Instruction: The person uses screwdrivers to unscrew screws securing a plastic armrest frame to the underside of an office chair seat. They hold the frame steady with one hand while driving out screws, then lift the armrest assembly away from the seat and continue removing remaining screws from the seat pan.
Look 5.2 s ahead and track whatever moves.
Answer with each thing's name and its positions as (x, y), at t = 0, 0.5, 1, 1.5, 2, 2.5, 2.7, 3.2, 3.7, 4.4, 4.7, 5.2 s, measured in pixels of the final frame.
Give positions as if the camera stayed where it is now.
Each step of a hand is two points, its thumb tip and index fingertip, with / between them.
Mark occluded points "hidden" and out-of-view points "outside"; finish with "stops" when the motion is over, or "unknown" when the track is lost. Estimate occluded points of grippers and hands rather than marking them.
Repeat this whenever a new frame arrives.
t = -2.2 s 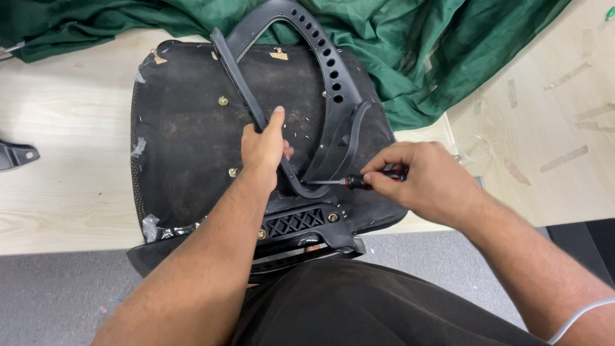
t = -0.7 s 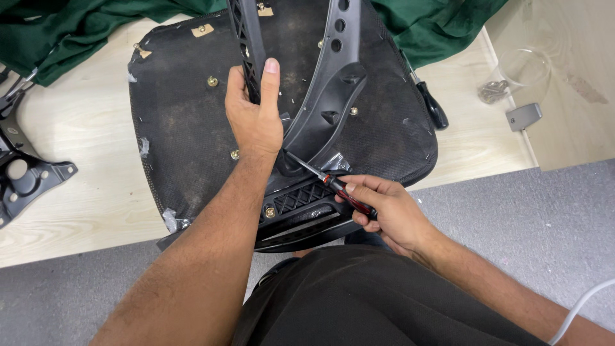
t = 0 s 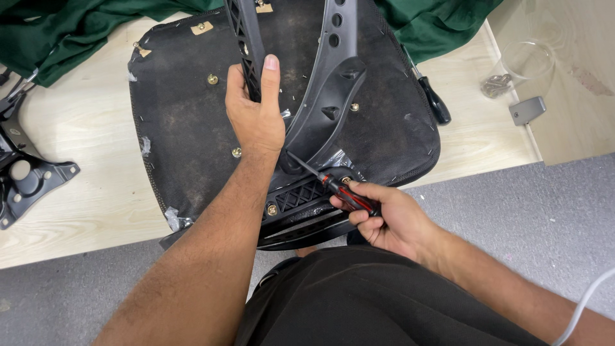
left hand: (271, 61)/(267, 82) (271, 60)/(268, 81) (280, 63)/(266, 72) (289, 148)/(246, 85) (295, 160)/(248, 87) (295, 157)/(253, 91) (295, 154)/(254, 88) (298, 156)/(260, 95) (295, 157)/(253, 101) (299, 154)/(256, 100) stops
right hand: (357, 184)/(341, 190) (341, 200)/(336, 180) (351, 182)/(338, 179) (347, 186)/(339, 183) (353, 194)/(338, 186) (349, 200)/(344, 180) (354, 192)/(346, 179) (343, 199)/(340, 176) (362, 190)/(345, 191) (364, 186)/(341, 178) (356, 200)/(348, 176) (354, 199)/(343, 179)

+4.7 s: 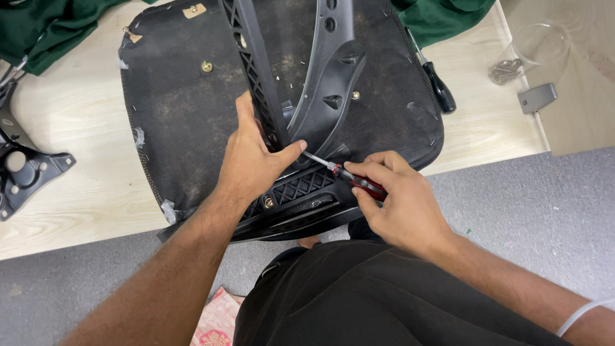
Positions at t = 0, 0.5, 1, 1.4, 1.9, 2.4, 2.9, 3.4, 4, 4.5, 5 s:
red and black screwdriver: (345, 174) (344, 175) (348, 180) (346, 173) (347, 175) (346, 175) (349, 175) (349, 179) (354, 169) (356, 166) (355, 163)
right hand: (356, 191)/(348, 166) (355, 190)/(344, 169) (366, 181)/(342, 169) (360, 208)/(356, 166) (354, 202)/(350, 170) (357, 185)/(350, 168) (366, 186)/(356, 173) (367, 185)/(351, 176) (365, 190)/(359, 163) (366, 182)/(357, 159) (373, 188)/(363, 156)

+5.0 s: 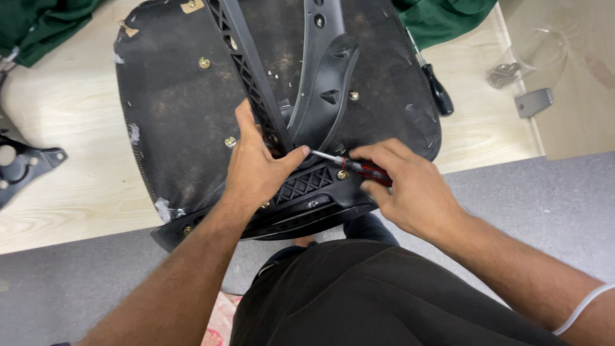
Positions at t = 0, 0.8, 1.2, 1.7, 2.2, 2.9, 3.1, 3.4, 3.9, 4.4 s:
red and black screwdriver: (353, 165) (355, 164) (361, 143) (307, 124) (305, 124) (307, 128) (306, 122) (289, 62) (313, 38) (367, 58)
black plastic armrest frame: (322, 47) (318, 47) (316, 49) (299, 54) (295, 57) (284, 56) (262, 60) (229, 67) (241, 85) (281, 99)
left hand: (303, 150)/(253, 97) (302, 151)/(252, 99) (301, 151)/(252, 102) (311, 158)/(261, 104) (313, 161)/(262, 103) (315, 158)/(262, 106) (316, 158)/(257, 103) (315, 156)/(255, 113) (305, 154)/(260, 119) (311, 170)/(280, 126)
right hand: (370, 190)/(360, 158) (369, 182)/(365, 161) (367, 172)/(361, 162) (307, 148)/(309, 136) (313, 147)/(315, 139) (316, 148)/(318, 130) (313, 140)/(318, 127) (291, 87)/(298, 90) (305, 51)/(311, 62) (363, 74)/(352, 76)

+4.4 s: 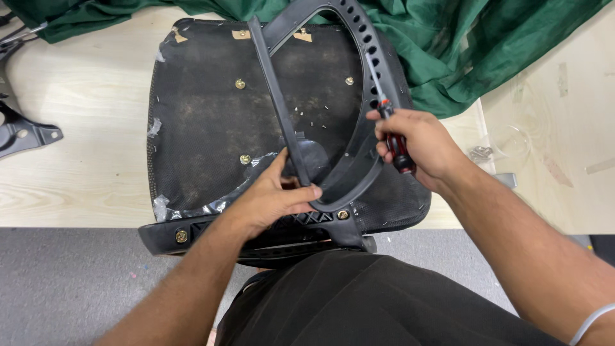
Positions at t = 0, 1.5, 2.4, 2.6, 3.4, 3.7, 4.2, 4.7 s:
red and black screwdriver: (387, 112) (359, 137) (349, 128) (340, 125) (347, 126) (347, 122) (354, 119) (354, 120)
black plastic armrest frame: (370, 123) (314, 131) (287, 56) (303, 74) stops
left hand: (318, 192)/(292, 146) (358, 193)/(322, 181) (339, 146)/(346, 125) (344, 141)/(348, 120) (345, 143)/(350, 121) (345, 144)/(346, 125) (346, 146)/(344, 133) (343, 148)/(344, 135)
right hand: (382, 124)/(371, 123) (369, 134)/(370, 127) (348, 123)/(371, 129) (339, 121)/(362, 113) (359, 133)/(332, 128) (363, 130)/(358, 115) (363, 118)/(370, 106) (361, 131)/(366, 118)

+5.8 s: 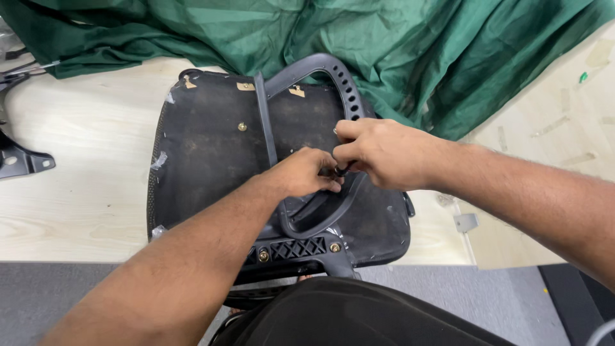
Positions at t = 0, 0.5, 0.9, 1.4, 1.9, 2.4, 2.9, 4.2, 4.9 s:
red and black screwdriver: (341, 169) (332, 170) (348, 165) (352, 161) (355, 160) (350, 154) (347, 152) (350, 157) (344, 156)
black plastic armrest frame: (354, 115) (354, 115) (354, 115) (349, 154) (348, 144) (346, 142) (345, 140) (349, 141) (346, 137)
left hand: (337, 187)/(337, 177) (337, 188)/(336, 180) (339, 190)/(334, 170) (348, 217)/(317, 196) (343, 221)/(319, 208) (345, 218)/(317, 201) (344, 217)/(316, 201) stops
right hand: (355, 171)/(351, 166) (350, 167)/(344, 167) (356, 164)/(358, 157) (360, 157)/(361, 146) (375, 167)/(360, 154) (352, 147)/(349, 124) (365, 140)/(359, 111) (358, 144)/(360, 116) (349, 152)/(351, 118)

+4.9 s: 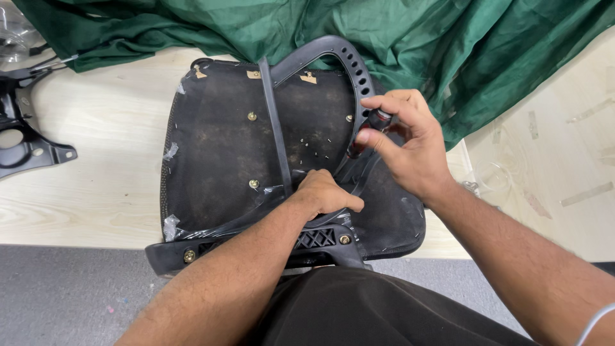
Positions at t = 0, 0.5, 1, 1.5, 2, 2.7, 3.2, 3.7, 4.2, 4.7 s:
red and black screwdriver: (357, 146) (363, 143) (361, 143) (390, 126) (406, 130) (454, 161) (419, 198) (418, 197) (418, 200) (410, 199)
black plastic armrest frame: (360, 126) (358, 131) (360, 123) (365, 149) (363, 152) (364, 152) (358, 155) (313, 97) (280, 67) (286, 57)
left hand: (356, 209)/(328, 188) (356, 209)/(331, 192) (356, 210)/(331, 190) (333, 185)/(329, 178) (334, 177)/(332, 173) (294, 142)/(260, 129) (274, 131)/(263, 132) (228, 118)/(217, 119) (234, 91)/(220, 116) (275, 63)/(275, 79)
right hand: (364, 141)/(366, 106) (376, 134)/(370, 101) (364, 138)/(360, 100) (403, 114)/(418, 73) (425, 117)/(443, 85) (480, 125)/(490, 110) (424, 161)/(423, 147) (420, 159)/(417, 145) (420, 163)/(419, 148) (417, 163)/(420, 150)

